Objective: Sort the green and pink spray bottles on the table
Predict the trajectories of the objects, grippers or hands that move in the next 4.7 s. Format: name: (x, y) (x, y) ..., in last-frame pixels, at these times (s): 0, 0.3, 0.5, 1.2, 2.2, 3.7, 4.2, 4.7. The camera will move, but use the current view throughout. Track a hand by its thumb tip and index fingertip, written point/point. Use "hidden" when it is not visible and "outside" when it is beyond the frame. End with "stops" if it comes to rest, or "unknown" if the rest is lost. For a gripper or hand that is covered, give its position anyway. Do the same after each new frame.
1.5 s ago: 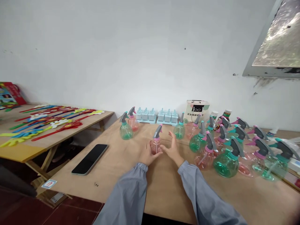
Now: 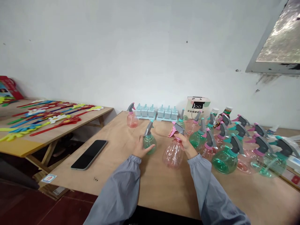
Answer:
pink spray bottle: (173, 152) (170, 150) (174, 151) (169, 151) (182, 139) (189, 135) stops
green spray bottle: (149, 141) (149, 142) (149, 142) (149, 142) (149, 142) (162, 150) (168, 152) (168, 154)
pink spray bottle: (132, 118) (132, 118) (132, 118) (132, 118) (132, 118) (132, 118) (132, 118) (134, 124)
left hand: (153, 145)/(146, 136) (153, 145)/(146, 134) (153, 145)/(147, 134) (154, 145)/(147, 134) (153, 145)/(147, 134) (158, 149)/(157, 143) unknown
right hand: (173, 135)/(172, 135) (176, 131)/(173, 132) (176, 131)/(172, 129) (172, 133)/(172, 134) (179, 129)/(183, 124) (158, 139)/(161, 131) (165, 140)/(166, 133) (168, 136)/(165, 133)

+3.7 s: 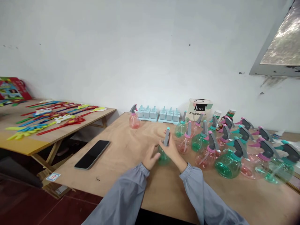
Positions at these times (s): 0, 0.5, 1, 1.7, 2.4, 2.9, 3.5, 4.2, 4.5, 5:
green spray bottle: (164, 152) (170, 154) (169, 157) (174, 162) (172, 162) (172, 162) (170, 159) (171, 158) (178, 163) (189, 162)
pink spray bottle: (135, 119) (135, 119) (137, 125) (148, 141) stops
right hand: (160, 140)/(163, 132) (167, 141)/(168, 135) (170, 138)/(167, 135) (176, 135)/(172, 133) (174, 139)/(171, 137) (175, 140)/(173, 138) (175, 138)/(174, 137) (173, 138)/(172, 136) (177, 144)/(176, 139) (185, 149)/(193, 142)

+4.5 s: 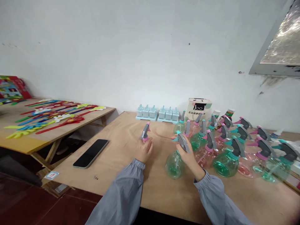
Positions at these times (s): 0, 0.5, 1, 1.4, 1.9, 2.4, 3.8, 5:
green spray bottle: (175, 162) (186, 161) stops
pink spray bottle: (146, 139) (146, 140) (146, 144) (146, 144) (146, 146) (159, 147) (157, 158) (131, 144)
left hand: (151, 142)/(151, 139) (151, 144)/(151, 139) (155, 150)/(152, 138) (144, 163)/(143, 147) (152, 134)/(149, 128) (155, 134)/(152, 123) (158, 136)/(158, 132) (136, 138)/(132, 135)
right hand: (175, 143)/(174, 139) (182, 149)/(190, 141) (182, 153)/(185, 149) stops

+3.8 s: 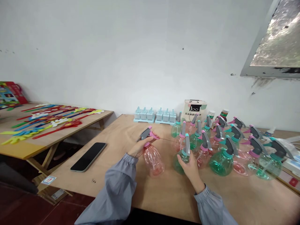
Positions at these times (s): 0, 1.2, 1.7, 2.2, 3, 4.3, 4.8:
green spray bottle: (182, 160) (182, 161) (179, 161) (171, 163) (154, 156) (158, 158) (147, 156)
pink spray bottle: (153, 158) (129, 146) (132, 133) (134, 121) stops
left hand: (154, 137)/(154, 133) (133, 140)/(129, 137) unknown
right hand: (179, 155)/(182, 152) (179, 155)/(183, 150) (173, 165)/(182, 153) (164, 173)/(176, 152) (178, 149)/(191, 140) (174, 149)/(186, 140) (175, 148)/(187, 140)

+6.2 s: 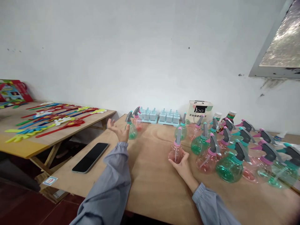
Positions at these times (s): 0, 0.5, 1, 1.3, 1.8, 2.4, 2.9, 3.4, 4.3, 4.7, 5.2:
green spray bottle: (181, 129) (181, 129) (180, 128) (180, 140) (185, 153) (184, 153) (184, 153) (184, 152) (182, 153) (179, 155) (173, 159)
pink spray bottle: (176, 153) (161, 154) (158, 161) (158, 161) (165, 159) (163, 160) (163, 158) (146, 151) (122, 140) stops
left hand: (130, 123)/(113, 118) (166, 148)/(163, 134) (156, 143)/(160, 139) (159, 144)/(161, 137) (167, 146)/(167, 141) (164, 146)/(165, 142) (162, 145)/(162, 143) unknown
right hand: (169, 159)/(180, 150) (166, 158)/(172, 147) (175, 130)/(184, 127) (175, 142)/(185, 136) (179, 156)/(189, 147) (179, 156)/(188, 146) (179, 156)/(188, 146) (179, 156)/(189, 147) (176, 158)/(187, 147) (173, 160)/(185, 148) (186, 167)/(198, 155)

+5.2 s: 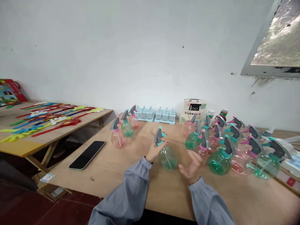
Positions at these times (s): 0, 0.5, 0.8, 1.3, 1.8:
green spray bottle: (166, 154) (161, 157) (162, 158) (163, 162) (164, 161)
pink spray bottle: (202, 152) (188, 149) (184, 149) stops
left hand: (167, 142)/(166, 134) (161, 139)/(164, 134) (162, 141)/(163, 139) (165, 144)/(167, 141) (165, 143)/(165, 141)
right hand: (179, 162)/(189, 150) (181, 150)/(192, 142) (178, 150)/(188, 142) stops

